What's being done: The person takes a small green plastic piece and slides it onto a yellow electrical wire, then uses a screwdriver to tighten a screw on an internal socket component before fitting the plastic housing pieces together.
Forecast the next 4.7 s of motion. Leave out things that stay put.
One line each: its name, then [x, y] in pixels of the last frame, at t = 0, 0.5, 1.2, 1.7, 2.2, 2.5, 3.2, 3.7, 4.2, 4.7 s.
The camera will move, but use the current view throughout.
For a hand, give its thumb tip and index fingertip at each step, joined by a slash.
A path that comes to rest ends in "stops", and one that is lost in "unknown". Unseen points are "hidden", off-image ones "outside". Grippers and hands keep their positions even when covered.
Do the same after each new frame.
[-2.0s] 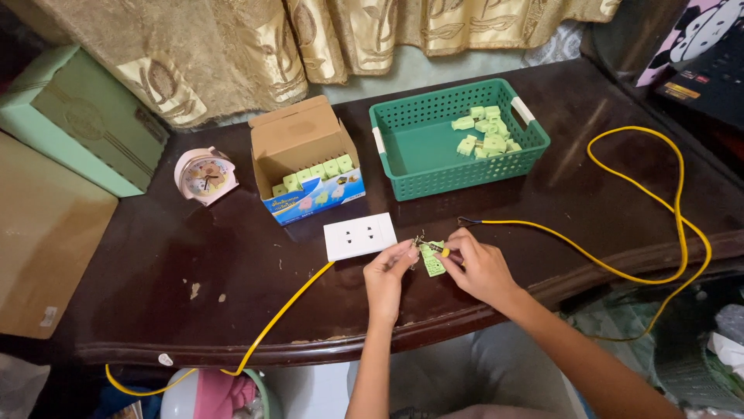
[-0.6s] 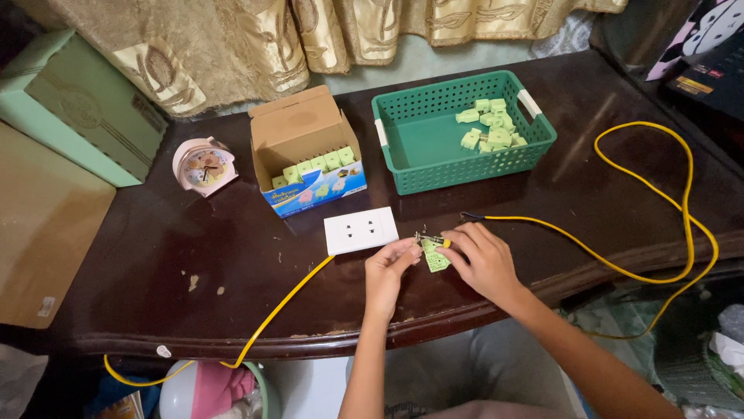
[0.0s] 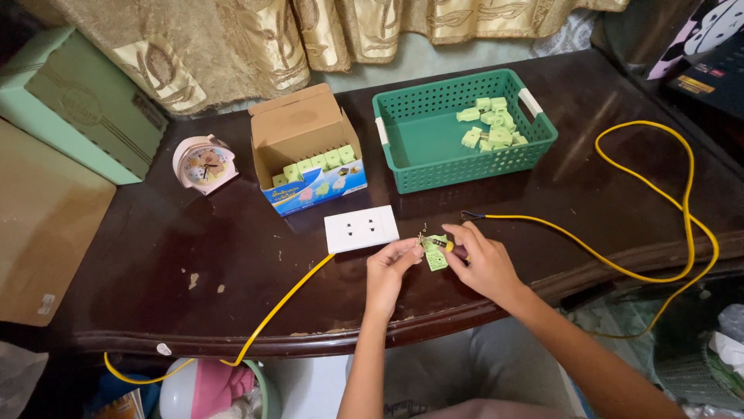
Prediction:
small yellow-and-black screwdriver: [439, 243] [437, 240] [440, 242] [438, 239] [442, 244] [442, 246] [443, 247] [442, 243] [449, 241] [468, 230]
metal plug prong with screw: [420, 240] [418, 239] [420, 239] [420, 239] [422, 240] [422, 240] [424, 240] [422, 241] [419, 241] [431, 257]
left hand: [420, 251]/[418, 240] [418, 250]/[416, 240] [420, 251]/[418, 241] [420, 250]/[418, 240] [423, 252]/[421, 241] [423, 252]/[420, 241] [422, 253]/[421, 243] [421, 253]/[421, 243] [415, 250]/[415, 241] [425, 261]/[433, 259]
right hand: [443, 248]/[444, 231] [441, 246]/[445, 236] [441, 250]/[441, 229] [442, 245]/[443, 233] [443, 251]/[441, 227] [445, 252]/[451, 243] [442, 254]/[449, 241] [444, 247]/[447, 243] [448, 245]/[452, 241] [460, 230]/[467, 230]

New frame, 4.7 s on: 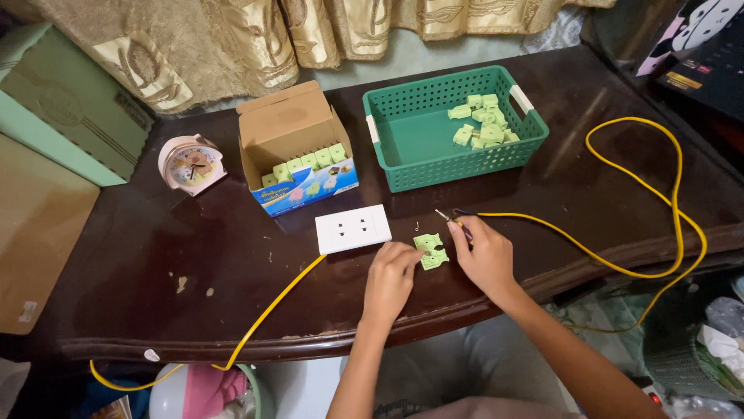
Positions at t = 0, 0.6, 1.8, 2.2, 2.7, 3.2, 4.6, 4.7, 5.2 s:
small yellow-and-black screwdriver: [458, 226] [458, 223] [426, 245] [428, 239] [429, 239] [430, 240] [431, 244] stops
left hand: [416, 257]/[424, 255] [408, 263]/[409, 252] [397, 247]/[395, 235] [405, 247]/[403, 236] [409, 249]/[407, 237] [412, 249]/[409, 237] stops
right hand: [450, 226]/[457, 226] [450, 227]/[459, 218] [429, 256]/[436, 244] [431, 246]/[432, 235] [434, 248]/[439, 240] [434, 245]/[432, 227] [434, 252]/[443, 243] [432, 248]/[441, 240] [432, 254]/[437, 234]

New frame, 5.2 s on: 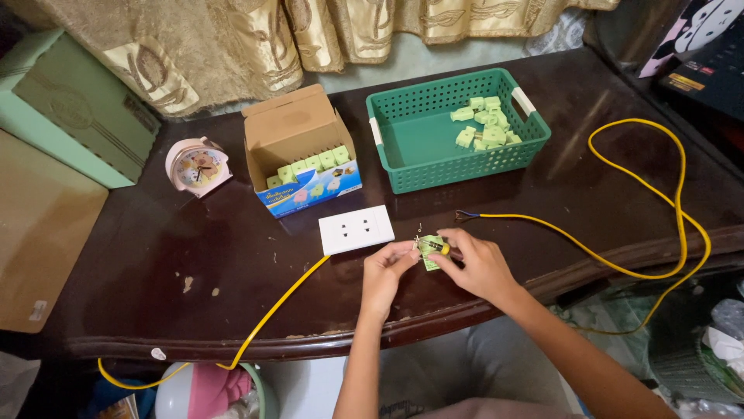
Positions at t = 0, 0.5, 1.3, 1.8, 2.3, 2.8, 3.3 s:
small yellow-and-black screwdriver: [437, 247] [434, 241] [435, 244] [434, 244] [444, 242] [457, 227] [457, 227]
metal plug prong with screw: [416, 241] [413, 240] [414, 241] [414, 242] [413, 242] [427, 258] [422, 259]
left hand: [419, 254]/[417, 243] [417, 252]/[414, 241] [417, 254]/[415, 243] [416, 255]/[415, 244] [408, 250]/[411, 241] [425, 265]/[431, 262] [413, 268]/[423, 267]
right hand: [435, 256]/[441, 236] [436, 248]/[441, 239] [436, 253]/[443, 243] [438, 250]/[441, 245] [443, 243]/[448, 243] [453, 234]/[465, 230] [452, 234]/[465, 230]

